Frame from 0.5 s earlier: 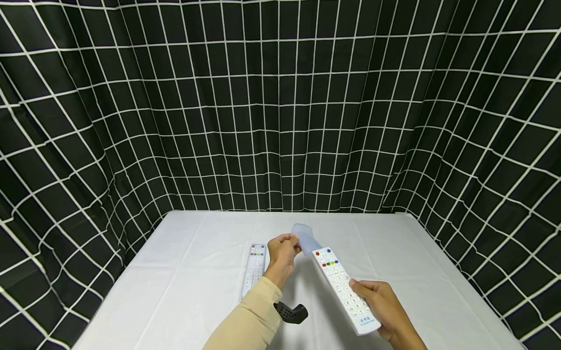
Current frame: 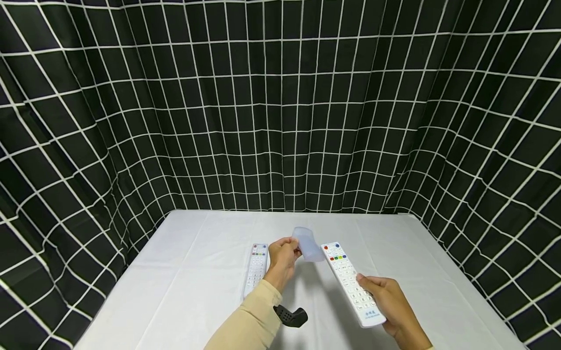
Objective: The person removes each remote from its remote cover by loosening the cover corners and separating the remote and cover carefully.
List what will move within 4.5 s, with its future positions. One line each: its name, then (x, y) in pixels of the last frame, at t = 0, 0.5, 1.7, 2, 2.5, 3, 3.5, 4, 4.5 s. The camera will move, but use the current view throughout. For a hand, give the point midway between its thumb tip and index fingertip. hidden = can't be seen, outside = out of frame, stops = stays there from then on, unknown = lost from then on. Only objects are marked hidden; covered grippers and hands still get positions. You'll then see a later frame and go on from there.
translucent silicone remote cover: (308, 244) (311, 250) (315, 260) (317, 261) (316, 262) (318, 267) (319, 276) (321, 286) (319, 291)
left hand: (305, 241) (307, 247) (312, 255) (312, 255) (312, 257) (314, 260) (316, 269) (317, 277) (314, 284)

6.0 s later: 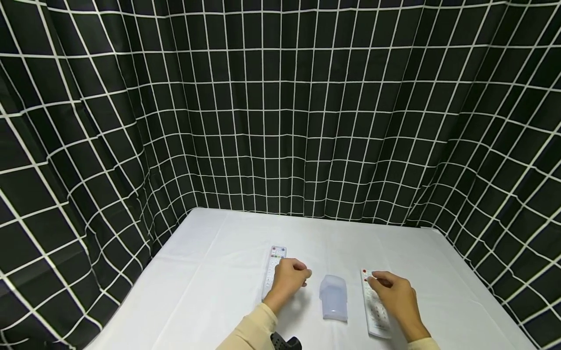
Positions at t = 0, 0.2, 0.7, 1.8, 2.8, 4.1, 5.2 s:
left hand: (315, 272) (309, 268) (294, 262) (270, 272) (265, 285) (269, 295) (275, 276)
right hand: (376, 276) (372, 273) (355, 268) (311, 276) (292, 288) (283, 296) (286, 277)

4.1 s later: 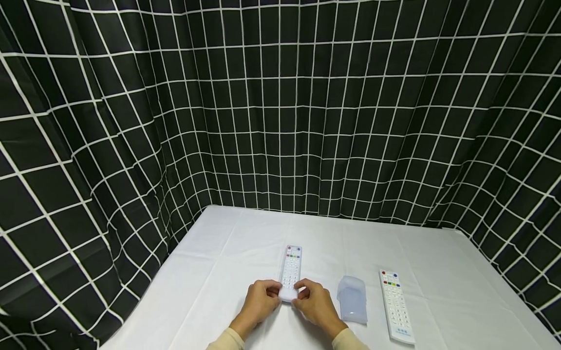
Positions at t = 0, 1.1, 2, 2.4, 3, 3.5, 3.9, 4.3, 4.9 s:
white remote control: (291, 272) (295, 275) (296, 277) (296, 284) (299, 296) (306, 300) (309, 304) (311, 314) (311, 306)
translucent silicone remote cover: (291, 274) (295, 276) (296, 279) (297, 287) (299, 300) (307, 304) (311, 308) (313, 320) (312, 311)
left hand: (285, 295) (292, 276) (292, 265) (291, 259) (292, 260) (298, 257) (297, 260) stops
right hand: (299, 296) (303, 277) (305, 263) (305, 258) (306, 259) (305, 262) (306, 262) (312, 255) (307, 253)

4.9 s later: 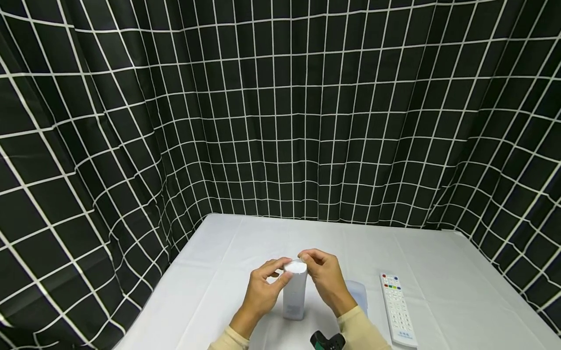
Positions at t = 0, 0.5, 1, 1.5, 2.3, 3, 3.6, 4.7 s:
translucent silicone remote cover: (295, 293) (294, 292) (293, 291) (294, 291) (292, 291) (294, 293) (293, 296) (293, 305)
left hand: (298, 266) (297, 266) (296, 264) (292, 259) (291, 254) (288, 264) (290, 272) (283, 297)

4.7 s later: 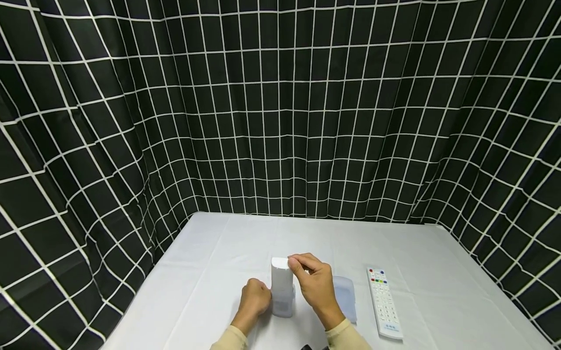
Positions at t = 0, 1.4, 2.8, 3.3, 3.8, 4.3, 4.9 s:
translucent silicone remote cover: (282, 303) (292, 304) (295, 307) (290, 307) stops
left hand: (272, 295) (294, 281) (297, 282) (291, 285) (285, 289) (281, 296) (278, 304)

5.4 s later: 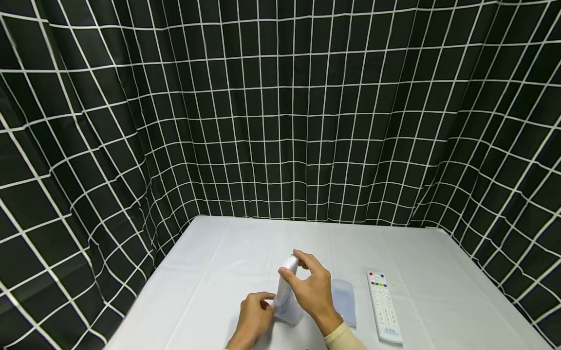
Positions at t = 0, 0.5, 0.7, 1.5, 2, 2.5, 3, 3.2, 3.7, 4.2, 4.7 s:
white remote control: (284, 286) (285, 283) (286, 281) (284, 280) (284, 282) (279, 284) (278, 283) (278, 283) (278, 283) (278, 278) (280, 273)
translucent silicone remote cover: (288, 311) (288, 309) (286, 307) (283, 305) (283, 306) (281, 308) (281, 307) (281, 307) (283, 307) (276, 293) (273, 268)
left hand: (280, 304) (282, 299) (283, 293) (282, 285) (280, 292) (275, 306) (276, 304) (278, 298) (280, 295) (276, 281) (276, 273)

